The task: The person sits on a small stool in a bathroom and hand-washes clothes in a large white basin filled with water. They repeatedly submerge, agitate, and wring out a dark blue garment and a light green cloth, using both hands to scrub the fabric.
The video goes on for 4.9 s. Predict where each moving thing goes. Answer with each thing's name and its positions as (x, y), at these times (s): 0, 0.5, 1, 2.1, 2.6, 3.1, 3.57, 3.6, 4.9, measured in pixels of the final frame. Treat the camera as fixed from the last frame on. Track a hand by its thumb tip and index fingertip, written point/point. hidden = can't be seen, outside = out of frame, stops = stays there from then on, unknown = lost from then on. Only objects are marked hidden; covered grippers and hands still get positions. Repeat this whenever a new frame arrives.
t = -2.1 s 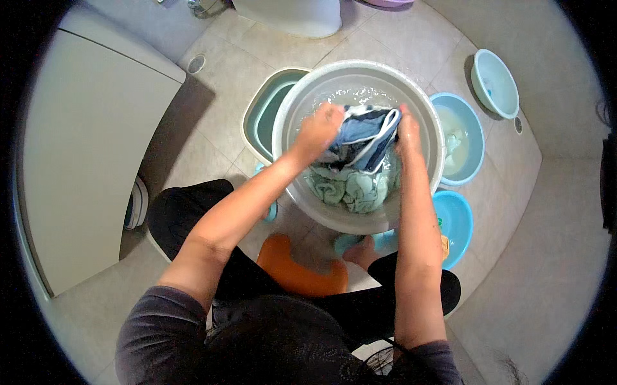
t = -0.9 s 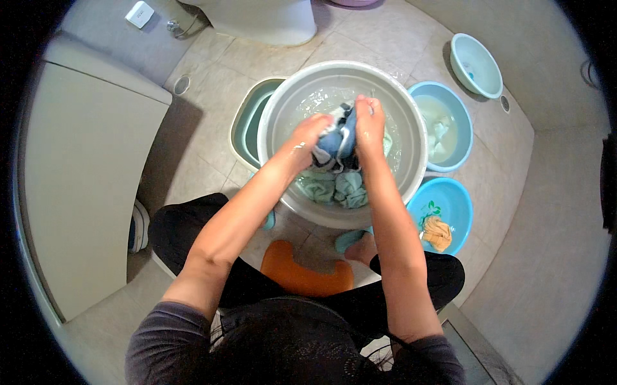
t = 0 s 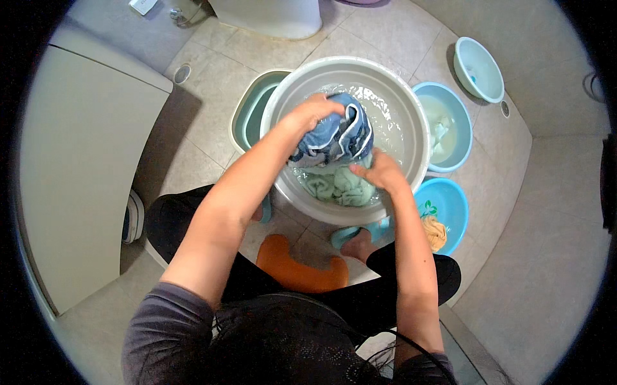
blue and white patterned garment: (337, 132) (333, 123) (341, 114) (348, 123) (342, 123) (332, 125) (347, 134) (348, 134) (333, 114)
left hand: (346, 116)/(344, 99) (336, 109)/(327, 97) (318, 99)/(320, 84) (316, 106)/(320, 90) (337, 117)/(336, 103) (306, 95)/(324, 93) (350, 110)/(353, 112) (349, 107)/(350, 109) (329, 87)/(354, 96)
right hand: (355, 163)/(373, 148) (357, 153)/(363, 142) (414, 94)/(412, 91) (400, 91)/(399, 100) (357, 130)/(367, 108) (349, 137)/(362, 108) (363, 93)/(372, 96) (369, 94)/(377, 97) (319, 118)/(330, 106)

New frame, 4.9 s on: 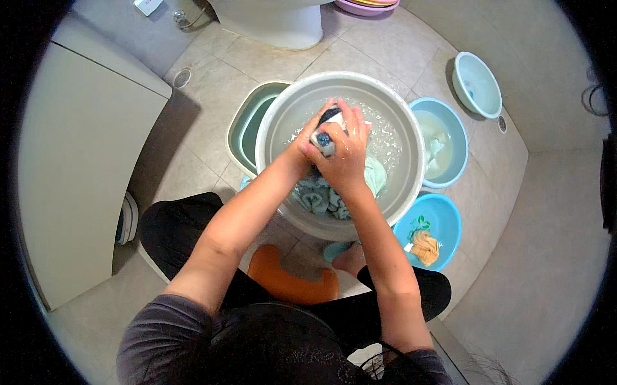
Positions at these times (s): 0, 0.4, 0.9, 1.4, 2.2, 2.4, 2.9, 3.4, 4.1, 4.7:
blue and white patterned garment: (331, 130) (336, 144) (348, 156) (339, 145) (338, 138) (350, 136) (334, 144) stops
left hand: (329, 102)/(353, 112) (327, 106)/(349, 118) (350, 125)/(354, 128) (335, 127)/(328, 115) (328, 160)/(333, 153) (314, 156)/(318, 149) (334, 173)/(340, 149) (331, 174)/(336, 156) (336, 170)/(346, 159) (334, 166)/(344, 152)
right hand: (316, 134)/(329, 122) (355, 121)/(359, 107) (372, 110)/(359, 116) (354, 133)/(367, 121) (348, 119)/(357, 109) (394, 105)/(388, 105) (330, 128)/(342, 113) (326, 143)/(338, 119) (333, 131)/(346, 115) (331, 134)/(343, 115)

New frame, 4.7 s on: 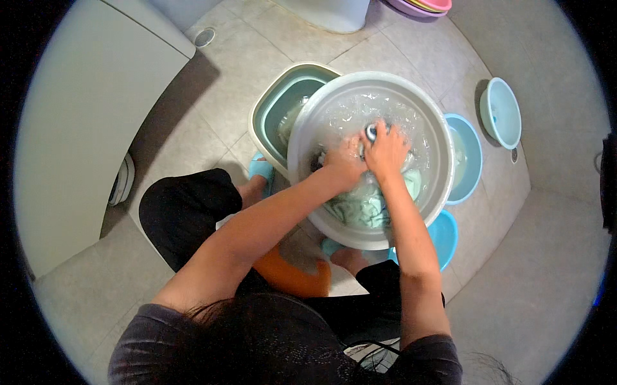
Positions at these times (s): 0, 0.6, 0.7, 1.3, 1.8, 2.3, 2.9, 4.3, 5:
blue and white patterned garment: (362, 146) (368, 148) (371, 145) (370, 170) (405, 156) (399, 131) (366, 147) (378, 156) (361, 152)
left hand: (359, 165)/(371, 153) (359, 173)/(371, 161) (358, 173)/(367, 160) (385, 124)/(380, 122) (469, 166)/(464, 154) (386, 109)/(380, 110) (374, 135)/(372, 124) (386, 121)/(397, 136) (356, 132)/(362, 118)
right hand: (365, 133)/(380, 116) (375, 138)/(384, 131) (385, 121)/(395, 120) (406, 161)/(406, 149) (394, 171)/(412, 151) (447, 147)/(447, 138) (404, 144)/(414, 135) (379, 137)/(387, 131) (386, 143)/(394, 126)

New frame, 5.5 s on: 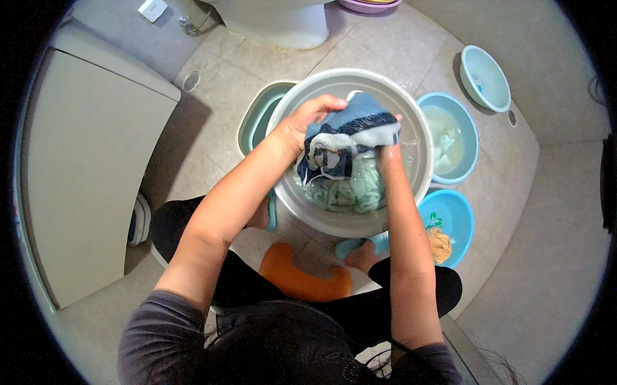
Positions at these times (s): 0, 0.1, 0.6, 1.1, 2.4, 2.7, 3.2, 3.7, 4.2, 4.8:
blue and white patterned garment: (345, 135) (340, 131) (334, 147) (330, 151) (335, 142) (347, 136) (349, 143) (346, 146) (344, 146) (340, 133)
left hand: (340, 99)/(354, 110) (330, 89)/(352, 104) (337, 111)/(348, 115) (331, 134)/(315, 115) (336, 181)/(341, 158) (340, 183)/(350, 160) (339, 179)/(348, 153) (343, 179)/(350, 149) (339, 177)/(341, 147) (316, 143)/(332, 123)
right hand: (394, 114)/(371, 115) (394, 114)/(361, 114) (337, 110)/(349, 113) (353, 128)/(359, 111) (330, 135)/(343, 105) (362, 106)/(371, 100) (363, 106)/(371, 100) (349, 119)/(359, 103) (342, 123)/(350, 107) (368, 118)/(366, 103)

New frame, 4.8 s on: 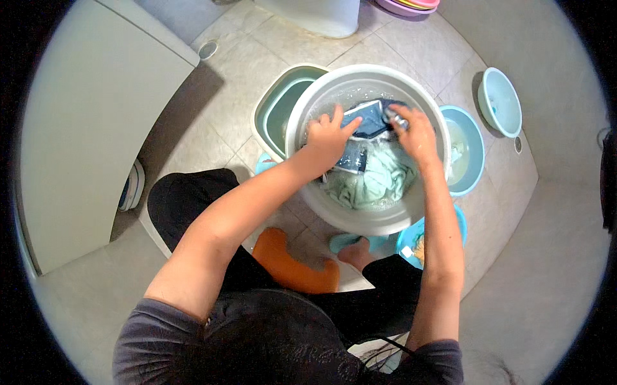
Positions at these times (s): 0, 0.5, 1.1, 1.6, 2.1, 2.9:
blue and white patterned garment: (364, 129) (376, 133) (371, 124) (369, 138) (420, 119) (385, 126)
light green cloth: (373, 180) (373, 180) (373, 180) (376, 180) (362, 174) (360, 177)
left hand: (339, 134)/(358, 117) (360, 146)/(357, 107) (357, 117)/(353, 97) (367, 136)/(363, 136) (457, 47)/(450, 55) (409, 83)/(408, 94)
right hand: (395, 120)/(396, 104) (398, 108)/(397, 101) (405, 104)/(408, 93) (377, 169)/(398, 157) (364, 180)/(360, 171) (361, 177)/(378, 159)

